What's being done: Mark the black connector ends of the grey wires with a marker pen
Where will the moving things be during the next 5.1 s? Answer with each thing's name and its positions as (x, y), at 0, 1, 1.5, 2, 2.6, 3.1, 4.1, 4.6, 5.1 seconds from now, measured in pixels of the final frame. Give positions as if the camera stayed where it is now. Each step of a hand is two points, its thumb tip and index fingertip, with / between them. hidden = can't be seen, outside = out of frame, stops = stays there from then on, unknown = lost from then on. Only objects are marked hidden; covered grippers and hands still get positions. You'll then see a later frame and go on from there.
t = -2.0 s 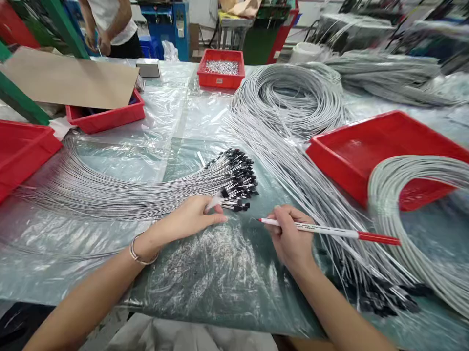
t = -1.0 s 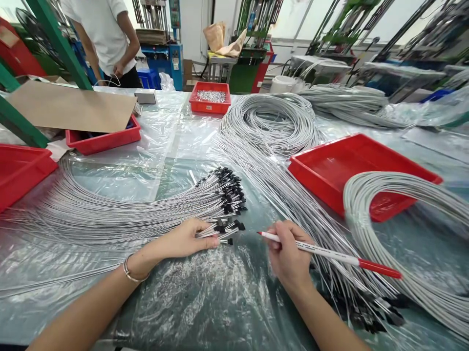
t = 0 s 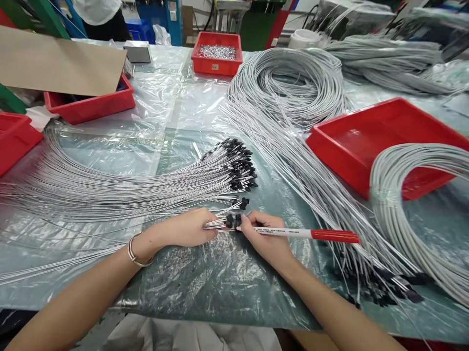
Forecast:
white marker pen with red tip: (298, 233) (367, 232) (335, 240) (293, 235) (365, 234) (334, 233) (292, 232) (358, 235) (385, 244)
red marker cap: (335, 236) (436, 248) (397, 250) (328, 239) (436, 245) (387, 240) (328, 234) (423, 246) (467, 266)
bunch of grey wires with black connectors: (217, 224) (221, 203) (222, 217) (221, 218) (222, 215) (221, 206) (220, 217) (224, 216) (229, 205)
left hand: (217, 236)/(205, 233) (230, 217)/(220, 216) (230, 227)/(212, 231) (226, 229)/(209, 228) (235, 226)/(211, 227) (238, 224)/(221, 222) (227, 229)/(210, 225) (240, 234)/(218, 230) (241, 219)/(233, 214)
right hand: (243, 218)/(252, 235) (298, 197)/(298, 220) (262, 212)/(261, 232) (238, 220)/(249, 237) (282, 203)/(279, 222) unknown

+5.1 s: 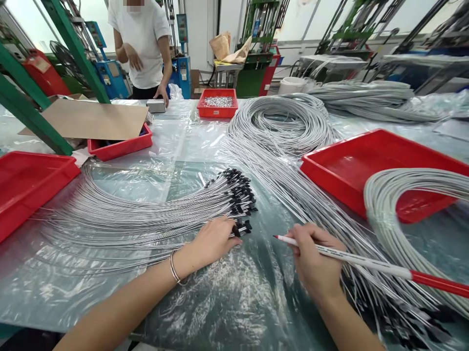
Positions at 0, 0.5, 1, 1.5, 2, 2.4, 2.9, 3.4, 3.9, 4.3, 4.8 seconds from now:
white marker pen with red tip: (371, 264) (315, 257) (295, 254) (294, 254) (345, 248) (349, 253) (349, 257) (310, 247) stops
red marker cap: (441, 284) (360, 259) (327, 256) (323, 253) (396, 256) (410, 263) (416, 279) (348, 243) (343, 247) (338, 252) (341, 248)
bunch of grey wires with black connectors: (233, 229) (224, 240) (226, 242) (225, 241) (223, 222) (222, 213) (225, 236) (227, 238) (230, 246) stops
left hand: (244, 243)/(236, 237) (234, 252)/(224, 255) (230, 252)/(216, 249) (231, 251)/(217, 251) (229, 231)/(222, 233) (223, 216)/(218, 214) (241, 251)/(226, 253) (235, 250)/(221, 252) (231, 253)/(223, 255) stops
right hand: (290, 227)/(289, 247) (255, 237)/(261, 257) (242, 240)/(251, 256) (241, 243)/(250, 259) (289, 223)/(294, 244) (289, 226)/(292, 246) (289, 222)/(290, 241) (256, 235)/(264, 255) (252, 239)/(264, 259) stops

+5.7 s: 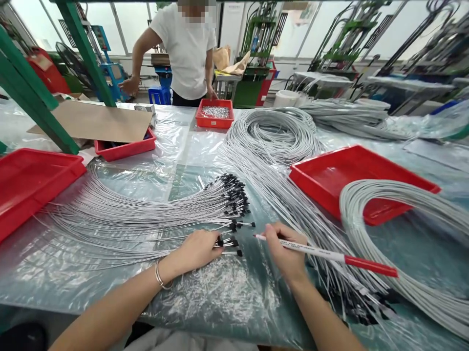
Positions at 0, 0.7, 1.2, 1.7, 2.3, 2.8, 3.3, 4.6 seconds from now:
white marker pen with red tip: (325, 254) (314, 265) (309, 265) (318, 265) (300, 262) (302, 253) (295, 253) (288, 242)
red marker cap: (371, 266) (357, 280) (350, 277) (359, 280) (335, 280) (337, 272) (330, 267) (312, 240)
left hand: (221, 247)/(215, 250) (222, 245)/(217, 246) (222, 247)/(219, 247) (232, 246)/(223, 246) (230, 247)/(224, 247) (231, 245)/(224, 245) (232, 245)/(223, 245) (226, 242)/(220, 244)
right hand: (267, 226)/(267, 244) (261, 234)/(272, 253) (255, 237)/(265, 257) (261, 233)/(264, 250) (256, 231)/(260, 247) (260, 225)/(266, 241) (255, 226)/(258, 241) (245, 233)/(252, 249)

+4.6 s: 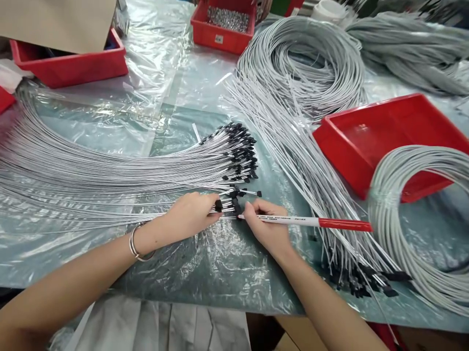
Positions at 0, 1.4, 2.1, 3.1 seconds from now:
red marker cap: (344, 224) (351, 221) (340, 218) (345, 214)
right hand: (246, 205)/(252, 223) (246, 203)/(251, 221) (242, 200)/(249, 217) (246, 196)/(246, 213)

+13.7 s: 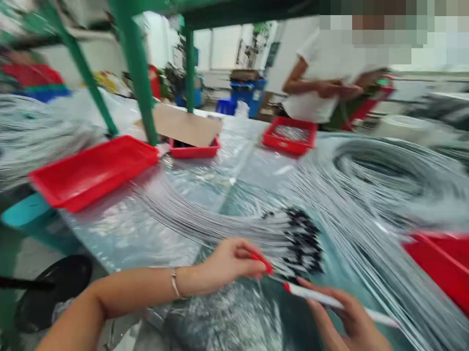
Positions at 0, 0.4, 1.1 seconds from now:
white marker pen with red tip: hidden (330, 301) (339, 305)
red marker cap: (262, 262) (275, 273) (268, 267)
left hand: (275, 273)/(266, 265) (282, 283)/(269, 272) (273, 277)/(270, 278)

